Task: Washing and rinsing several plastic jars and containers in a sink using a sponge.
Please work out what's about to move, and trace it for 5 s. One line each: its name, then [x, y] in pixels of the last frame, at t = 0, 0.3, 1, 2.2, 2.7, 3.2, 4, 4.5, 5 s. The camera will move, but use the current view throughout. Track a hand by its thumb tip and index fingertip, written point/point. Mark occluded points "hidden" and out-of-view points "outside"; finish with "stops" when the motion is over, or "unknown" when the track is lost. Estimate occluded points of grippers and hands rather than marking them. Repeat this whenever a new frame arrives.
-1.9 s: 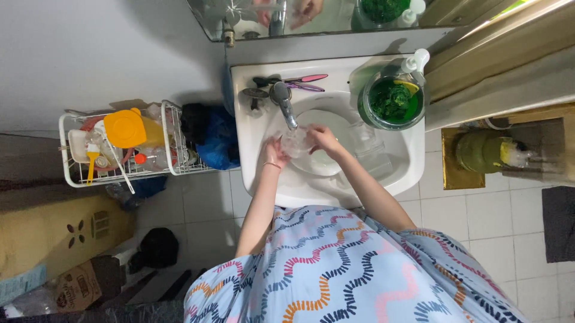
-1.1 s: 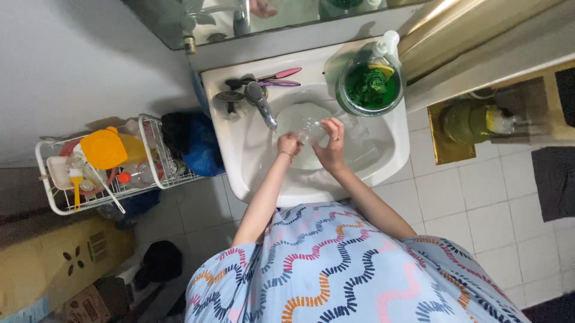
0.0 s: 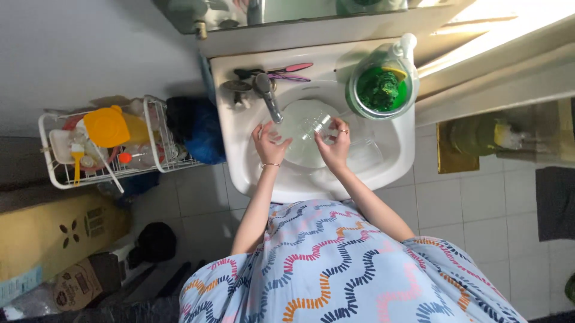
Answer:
round translucent jar lid: [273, 135] [277, 135] [282, 124] [285, 122] [286, 128] [290, 134] [281, 131] [294, 122] [288, 118]
left hand: [290, 138]/[271, 121] [272, 126]/[277, 127] [280, 127]/[277, 119] [277, 137]/[281, 134] [284, 140]/[284, 139] [283, 137]/[287, 148] [291, 133]/[283, 128] [284, 127]/[281, 113] [280, 133]/[290, 122]
right hand: [315, 133]/[332, 118] [315, 131]/[328, 118] [321, 130]/[333, 120] [319, 133]/[330, 121] [313, 128]/[328, 124] [317, 125]/[322, 123] [319, 127]/[316, 118] [318, 124]/[334, 116] [317, 122]/[334, 114]

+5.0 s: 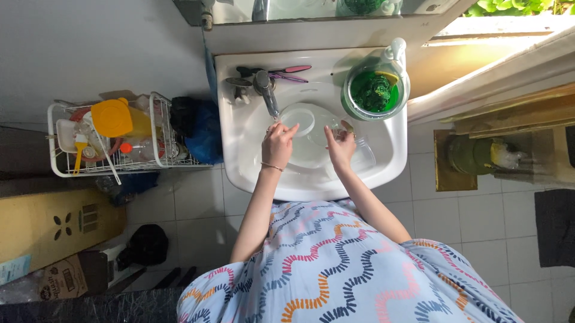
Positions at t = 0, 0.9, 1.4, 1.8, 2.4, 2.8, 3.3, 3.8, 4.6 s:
small clear plastic jar: [332, 128] [333, 128] [341, 127] [313, 133] [288, 146] [236, 187] [166, 298] [192, 310] outside
round translucent jar lid: [297, 122] [299, 120] [312, 119] [310, 131] [286, 142] [234, 186] [164, 297] [190, 309] outside
left hand: [288, 137]/[299, 125] [294, 133]/[290, 115] [301, 128]/[296, 111] [296, 145]/[308, 142] [287, 149]/[269, 132] [244, 182]/[225, 171] [193, 280]/[174, 277] [213, 302]/[193, 305] [183, 322]/outside
right hand: [325, 128]/[342, 121] [325, 125]/[339, 120] [331, 127]/[348, 115] [333, 121]/[322, 121] [311, 128]/[301, 117] [264, 161]/[255, 149] [198, 264]/[192, 249] [208, 293]/[206, 274] [189, 311]/[175, 292]

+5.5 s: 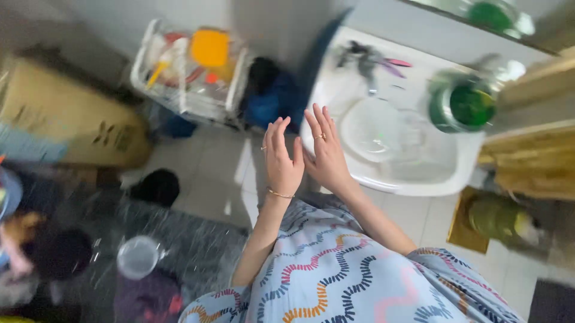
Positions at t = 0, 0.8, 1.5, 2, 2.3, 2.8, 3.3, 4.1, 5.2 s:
short clear plastic container: hidden [332, 130] [334, 124] [337, 119] [337, 114] [340, 118] [336, 111] [334, 117] [332, 125]
left hand: [298, 139]/[286, 118] [324, 139]/[327, 120] [323, 121]/[324, 113] [327, 116]/[329, 114] [326, 118]/[328, 109] [323, 119]/[327, 106] [329, 116]/[326, 103] [321, 112]/[323, 104] [324, 108]/[322, 100]
right hand: [301, 146]/[308, 111] [330, 136]/[344, 115] [340, 124]/[345, 103] [353, 110]/[348, 105] [350, 114]/[350, 106] [347, 111]/[343, 102] [338, 118]/[347, 98] [350, 107]/[343, 105] [340, 119]/[333, 116]

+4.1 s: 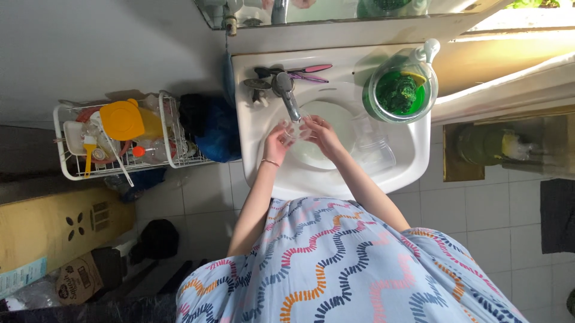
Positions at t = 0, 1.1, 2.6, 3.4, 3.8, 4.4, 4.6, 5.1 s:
short clear plastic container: [297, 131] [300, 138] hidden hidden hidden [387, 147] stops
tall translucent plastic cup: hidden hidden [352, 153] [362, 161] [307, 137] [305, 141] stops
round clear cup lid: hidden hidden hidden [370, 160] [347, 141] [329, 135] stops
left hand: [284, 130]/[285, 119] [286, 124]/[282, 116] [347, 163]/[343, 145] [354, 183]/[354, 144] [318, 160]/[299, 128] stops
right hand: [309, 120]/[303, 118] [306, 130]/[299, 128] [368, 148]/[369, 148] [382, 148]/[373, 152] [360, 135]/[350, 133] [339, 128]/[334, 128] stops

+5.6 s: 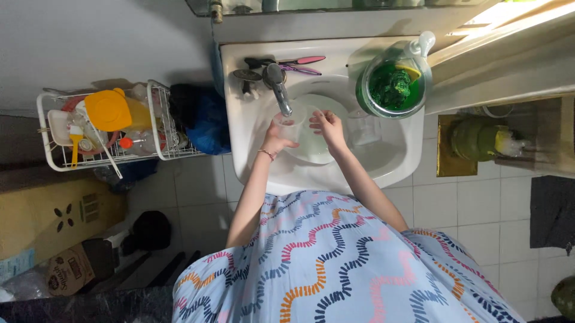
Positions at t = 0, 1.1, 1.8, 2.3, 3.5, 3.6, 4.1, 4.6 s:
tall translucent plastic cup: [287, 129] [290, 133] [294, 131] [297, 137] [299, 138] [303, 149] [311, 135] [311, 138]
left hand: [299, 146]/[285, 112] [291, 145]/[286, 115] [295, 156]/[289, 120] [271, 121]/[276, 121] [282, 124]/[291, 129] [282, 124]/[292, 128] [281, 124]/[291, 127] [299, 125]/[293, 125]
right hand: [319, 112]/[315, 113] [322, 116]/[318, 117] [288, 139]/[297, 115] [308, 130]/[304, 112] [322, 124]/[315, 123] [316, 130]/[313, 129] [325, 121]/[313, 111] [324, 121]/[311, 118]

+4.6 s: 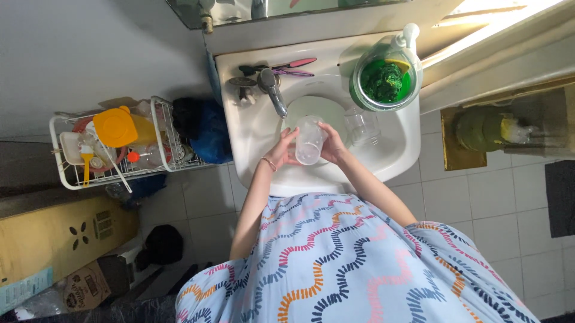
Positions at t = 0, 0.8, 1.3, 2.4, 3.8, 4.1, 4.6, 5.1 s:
tall translucent plastic cup: [309, 141] [336, 133] [331, 137] [294, 144] [292, 134] [291, 119] [298, 127] [297, 120]
round clear cup lid: hidden [312, 133] [310, 137] [308, 125] [327, 115] [329, 121] stops
left hand: [296, 129]/[291, 129] [291, 128]/[298, 125] [284, 123]/[287, 122] [299, 153]/[293, 135] [295, 156]/[292, 126] [305, 139]/[299, 112] [283, 109]/[308, 119] [273, 122]/[293, 123]
right hand: [321, 123]/[308, 121] [326, 116]/[301, 129] [322, 118]/[300, 135] [304, 121]/[298, 114] [340, 102]/[330, 103] [339, 105]/[330, 105] [335, 108]/[328, 107] [334, 110]/[333, 104]

